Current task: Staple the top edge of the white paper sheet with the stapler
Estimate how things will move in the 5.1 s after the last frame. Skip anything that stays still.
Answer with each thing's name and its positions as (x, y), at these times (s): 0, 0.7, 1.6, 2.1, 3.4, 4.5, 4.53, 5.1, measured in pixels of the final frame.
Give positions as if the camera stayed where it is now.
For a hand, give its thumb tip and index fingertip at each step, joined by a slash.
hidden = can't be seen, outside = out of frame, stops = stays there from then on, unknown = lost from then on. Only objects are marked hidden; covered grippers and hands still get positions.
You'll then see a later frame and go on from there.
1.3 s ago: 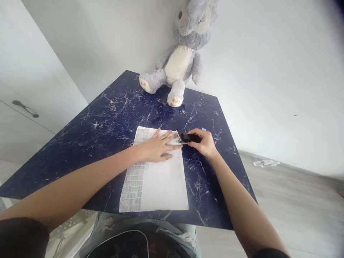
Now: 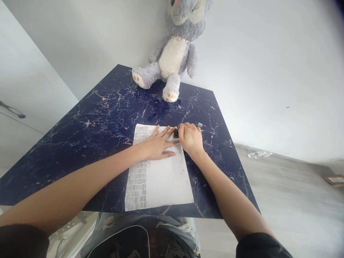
black stapler: (178, 133) (178, 133) (184, 129) (172, 146) (171, 141) (136, 130) (138, 130) (166, 137)
left hand: (175, 155)/(182, 143) (174, 155)/(182, 143) (154, 115)/(154, 122) (136, 111)/(130, 116) (85, 89)/(86, 101) (87, 90)/(85, 99) (87, 90)/(85, 100) (124, 97)/(118, 105)
right hand: (182, 126)/(179, 132) (180, 127)/(180, 134) (181, 132)/(187, 131) (176, 150)/(175, 147) (167, 123)/(170, 116) (135, 132)/(135, 130) (136, 133)/(136, 131) (167, 143)/(168, 140)

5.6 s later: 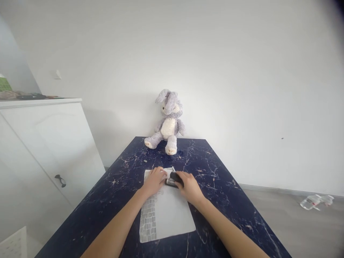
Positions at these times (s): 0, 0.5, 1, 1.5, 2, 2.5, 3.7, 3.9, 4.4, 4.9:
black stapler: (174, 180) (186, 173) (187, 173) (187, 172) (188, 172) (188, 172) (186, 174) stops
white paper sheet with pencil drawing: (165, 206) (162, 206) (164, 207) (165, 206) (166, 207) (166, 208) (166, 208) (168, 214) stops
left hand: (165, 178)/(167, 176) (166, 181)/(168, 174) (170, 183)/(173, 180) (173, 188)/(179, 186) (173, 187)/(179, 178) (173, 187)/(180, 179) (181, 196)/(187, 186) (184, 200)/(189, 188) stops
right hand: (179, 182)/(175, 175) (190, 176)/(184, 168) (186, 174)/(185, 169) (184, 173)/(186, 169) (185, 172)/(186, 170) (185, 172)/(186, 170) (180, 171)/(182, 171) (179, 171)/(183, 172) (181, 169)/(183, 175) (181, 170)/(181, 173)

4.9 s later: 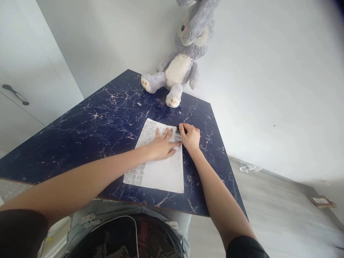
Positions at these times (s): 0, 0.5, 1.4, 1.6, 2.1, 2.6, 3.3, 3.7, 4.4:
black stapler: (181, 129) (179, 130) (189, 130) (195, 126) (158, 140) (192, 147) stops
white paper sheet with pencil drawing: (157, 158) (157, 158) (157, 158) (157, 158) (157, 156) (191, 160) stops
small strip of staples: (139, 104) (139, 104) (139, 104) (139, 104) (139, 104) (138, 104) hidden hidden (202, 126)
left hand: (176, 151)/(183, 142) (176, 151)/(182, 143) (172, 138)/(177, 136) (169, 131)/(171, 134) (135, 105)/(137, 105) (141, 113)/(141, 107) (171, 118)/(169, 115) (203, 127)/(200, 125) (184, 139)/(188, 133)
right hand: (181, 124)/(178, 127) (179, 126)/(177, 125) (186, 132)/(192, 133) (193, 126)/(198, 131) (159, 146)/(158, 141) (193, 151)/(188, 138) (201, 129)/(199, 136) (206, 128)/(201, 134) (209, 128)/(206, 134)

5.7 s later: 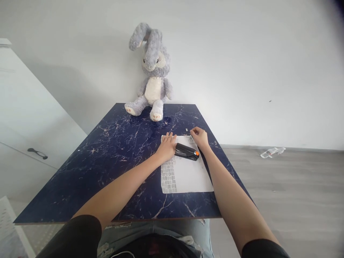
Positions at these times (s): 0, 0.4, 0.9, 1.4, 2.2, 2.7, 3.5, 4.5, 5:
black stapler: (187, 152) (187, 152) (143, 156) (115, 155) (117, 157) (153, 148) (153, 145) (153, 144) (153, 141)
white paper sheet with pencil drawing: (184, 165) (184, 166) (137, 172) (110, 171) (121, 170) (151, 163) (154, 161) stops
left hand: (174, 145)/(176, 137) (174, 146)/(176, 138) (133, 150)/(141, 140) (106, 150)/(113, 139) (115, 150)/(121, 141) (145, 145)/(148, 138) (144, 135)/(151, 135) (145, 134)/(148, 135) (146, 137)/(149, 136)
right hand: (192, 131)/(191, 134) (182, 136)/(182, 131) (141, 140)/(141, 135) (108, 143)/(107, 136) (124, 165)/(117, 147) (160, 154)/(157, 148) (166, 146)/(157, 140) (158, 148)/(153, 142) (160, 143)/(149, 142)

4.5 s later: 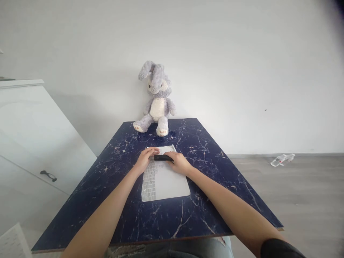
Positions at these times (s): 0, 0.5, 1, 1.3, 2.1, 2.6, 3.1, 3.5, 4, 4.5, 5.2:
black stapler: (163, 158) (164, 155) (164, 156) (167, 160) (164, 161) (164, 161) (164, 159) (169, 154) (169, 154) (171, 153) (175, 151)
left hand: (156, 149)/(158, 150) (157, 151)/(159, 150) (149, 145)/(147, 144) (165, 159)/(163, 156) (131, 153)/(127, 149) (143, 148)/(145, 147) (154, 150)/(157, 151) (158, 155)/(160, 153) (160, 158)/(160, 158) (158, 157)/(160, 157) (161, 157)/(163, 158)
right hand: (169, 161)/(163, 156) (170, 157)/(161, 156) (167, 160)/(166, 155) (163, 160)/(162, 152) (197, 145)/(198, 143) (184, 142)/(182, 140) (168, 164)/(167, 159) (172, 155)/(172, 151) (172, 155)/(171, 151) (173, 154)/(173, 150) (179, 147)/(178, 145)

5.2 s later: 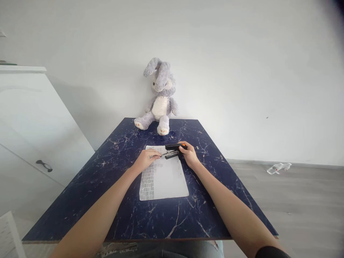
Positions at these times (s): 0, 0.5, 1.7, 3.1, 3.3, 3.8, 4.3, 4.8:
black stapler: (175, 150) (170, 153) (171, 156) (182, 153) (182, 154) (181, 154) (178, 153) (178, 155)
white paper sheet with pencil drawing: (163, 173) (163, 173) (163, 173) (156, 177) (156, 177) (157, 177) (158, 180) (158, 180)
left hand: (161, 156)/(162, 156) (163, 157)/(161, 154) (165, 159)/(163, 155) (165, 168)/(175, 163) (165, 168)/(175, 164) (166, 168)/(175, 161) (169, 171)/(177, 164) (165, 171)/(174, 164)
right hand: (179, 147)/(178, 145) (176, 149)/(175, 147) (169, 161)/(171, 154) (181, 155)/(181, 150) (180, 156)/(179, 151) (179, 156)/(177, 152) (175, 148)/(176, 155) (176, 148)/(178, 155)

